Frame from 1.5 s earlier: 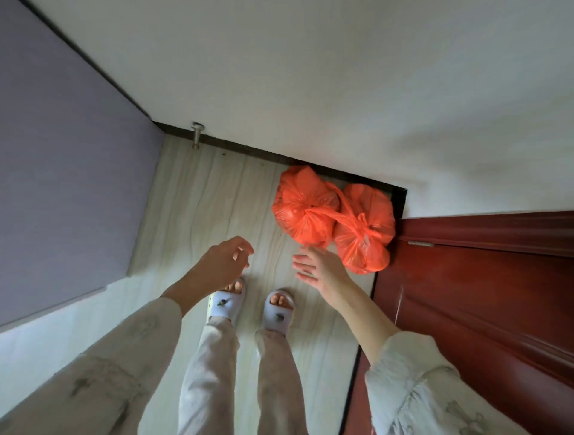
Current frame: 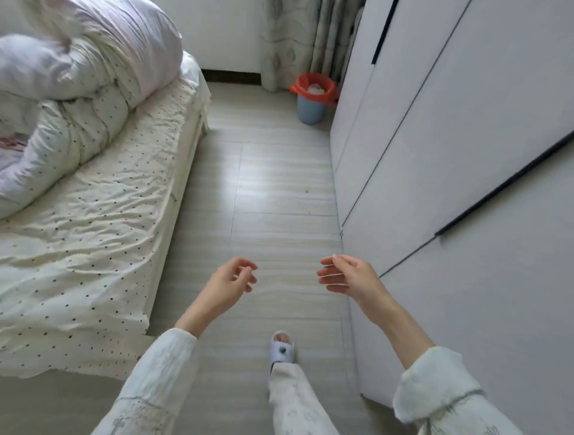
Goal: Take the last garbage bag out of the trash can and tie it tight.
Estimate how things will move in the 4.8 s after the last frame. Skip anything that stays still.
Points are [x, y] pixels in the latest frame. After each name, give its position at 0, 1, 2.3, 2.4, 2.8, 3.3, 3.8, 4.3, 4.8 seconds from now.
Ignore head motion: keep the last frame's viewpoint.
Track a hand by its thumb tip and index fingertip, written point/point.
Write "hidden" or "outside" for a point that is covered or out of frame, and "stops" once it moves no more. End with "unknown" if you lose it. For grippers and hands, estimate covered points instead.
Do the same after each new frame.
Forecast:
red plastic garbage bag: [315, 89] [315, 89] [315, 89] [315, 89] [315, 89] [314, 80] [318, 56] [321, 41] [321, 11]
left hand: [249, 268]/[258, 271] [247, 21]/[252, 20] [282, 55]/[285, 58] [285, 64]/[287, 66] [291, 84]/[294, 86] [293, 71]/[295, 70] [309, 52]/[310, 48] [316, 30]/[317, 28] [317, 4]/[319, 2]
right hand: [332, 255]/[321, 265] [297, 10]/[289, 13] [324, 68]/[322, 66] [328, 79]/[327, 77] [338, 103]/[338, 110] [338, 88]/[339, 86] [332, 54]/[331, 51] [342, 37]/[340, 33] [334, 7]/[332, 11]

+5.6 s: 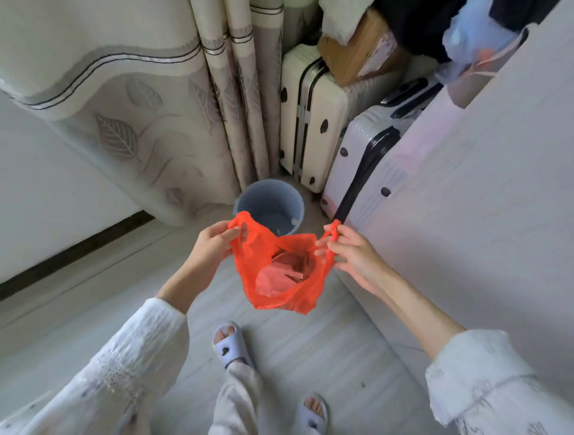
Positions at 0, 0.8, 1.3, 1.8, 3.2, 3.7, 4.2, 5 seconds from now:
red plastic garbage bag: [282, 269] [274, 325] [275, 328] [274, 329] [280, 328] stops
left hand: [241, 229]/[250, 227] [256, 303]/[261, 304] [267, 278]/[260, 265] [256, 279]/[250, 284] [258, 299]/[252, 284] [260, 294]/[269, 302] [249, 285]/[256, 296] [259, 297]/[262, 291]
right hand: [325, 243]/[320, 226] [299, 293]/[296, 296] [289, 283]/[299, 260] [303, 276]/[302, 263] [304, 289]/[309, 288] [301, 289]/[294, 298] [307, 284]/[298, 298] [298, 293]/[293, 297]

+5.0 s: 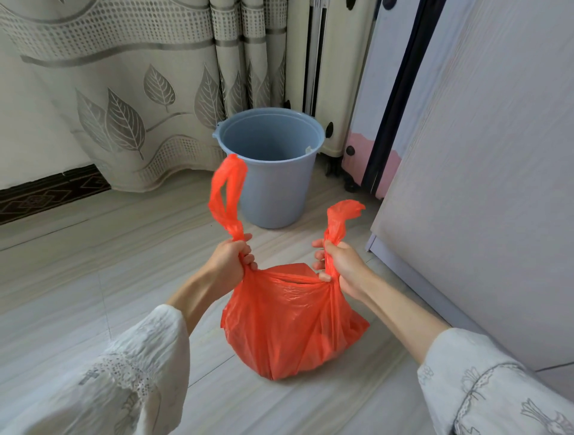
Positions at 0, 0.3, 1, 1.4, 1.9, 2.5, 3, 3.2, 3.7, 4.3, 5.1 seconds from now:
red plastic garbage bag: [289, 316] [288, 316] [280, 331] [281, 320] [283, 330] [285, 335] [291, 326] [290, 324] [294, 318] [296, 310] [314, 311]
left hand: [246, 250]/[254, 237] [238, 231]/[248, 238] [243, 233]/[258, 238] [265, 228]/[261, 251] [273, 239]/[259, 260] [272, 253]/[270, 272] [291, 291]/[295, 286] [287, 274]/[282, 270] [279, 262]/[279, 257] [238, 210]/[228, 208] [202, 237]/[196, 236]
right hand: [325, 241]/[316, 245] [338, 238]/[330, 244] [314, 232]/[300, 247] [305, 262]/[306, 264] [304, 264]/[315, 262] [307, 234]/[313, 259] [303, 258]/[297, 254] [309, 252]/[305, 254] [314, 248]/[306, 245] [359, 209]/[347, 218] [422, 235]/[402, 245]

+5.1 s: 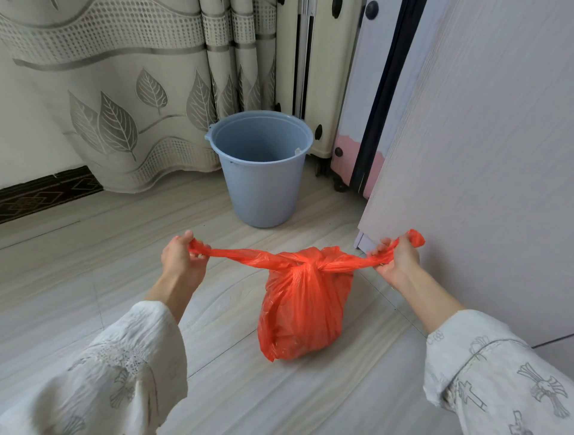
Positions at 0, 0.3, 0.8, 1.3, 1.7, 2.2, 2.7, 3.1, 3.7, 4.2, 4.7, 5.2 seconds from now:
red plastic garbage bag: [303, 303] [303, 301] [300, 305] [322, 289] [329, 292] [307, 306] [303, 312] [280, 321] [294, 312] [315, 319] [305, 309] [305, 335]
left hand: [195, 236]/[190, 234] [200, 229]/[206, 235] [283, 245]/[287, 252] [300, 208]/[301, 219] [290, 197]/[290, 209] [272, 205]/[260, 213] [283, 215]/[285, 232] [280, 207]/[295, 218] [292, 279]/[290, 260] [306, 253]/[297, 275] [317, 305]/[299, 314] [308, 288]/[310, 278]
right hand: [403, 231]/[384, 240] [379, 229]/[371, 251] [330, 232]/[315, 249] [376, 225]/[377, 228] [392, 232]/[398, 231] [330, 215]/[334, 225] [308, 248]/[308, 265] [275, 271]/[280, 278] [297, 251]/[305, 264] [322, 263]/[317, 276] [323, 250]/[326, 260] [311, 281]/[310, 285]

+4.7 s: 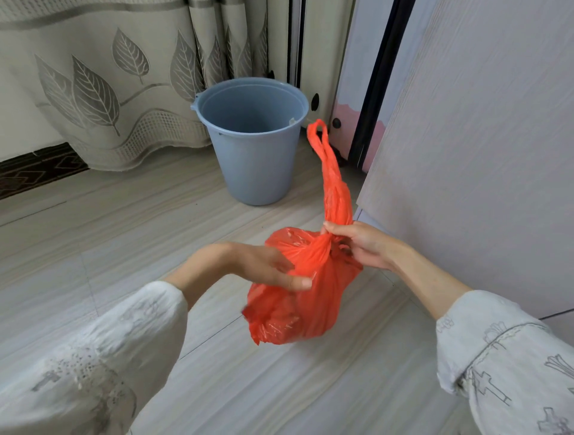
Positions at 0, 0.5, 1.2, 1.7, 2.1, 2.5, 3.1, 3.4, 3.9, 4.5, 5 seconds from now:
red plastic garbage bag: [300, 287] [300, 314] [295, 316] [302, 310] [290, 298] [286, 299] [295, 297] [292, 308] [331, 275] [315, 248] hidden
left hand: [313, 283]/[294, 292] [304, 266]/[305, 256] [303, 257]/[301, 260] [308, 245]/[306, 248] [298, 243]/[296, 245] [299, 241]/[300, 239] [294, 252]/[293, 254] [296, 259]/[287, 270] [322, 252]/[311, 255] [285, 253]/[284, 252] unknown
right hand: [320, 226]/[322, 236] [306, 258]/[305, 263] [308, 263]/[297, 243] [303, 243]/[307, 240] [308, 239]/[298, 237] [303, 237]/[297, 231] [304, 264]/[296, 253] [304, 255]/[302, 249] [335, 218]/[338, 215] [354, 228]/[352, 226] unknown

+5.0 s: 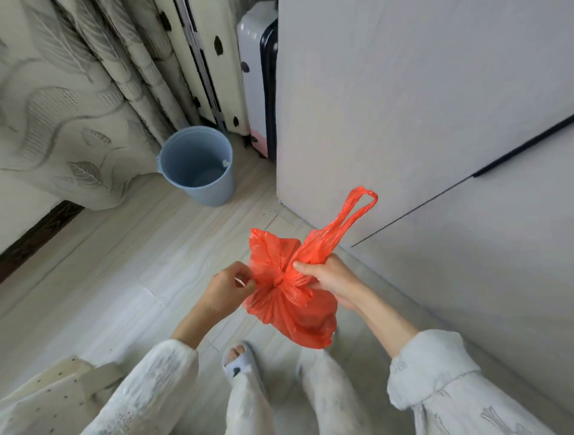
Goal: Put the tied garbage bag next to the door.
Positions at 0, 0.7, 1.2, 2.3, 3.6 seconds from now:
red plastic garbage bag: [291, 287] outside hidden hidden outside
left hand: [253, 281]/[254, 278] outside unknown
right hand: [290, 267]/[288, 263] outside unknown

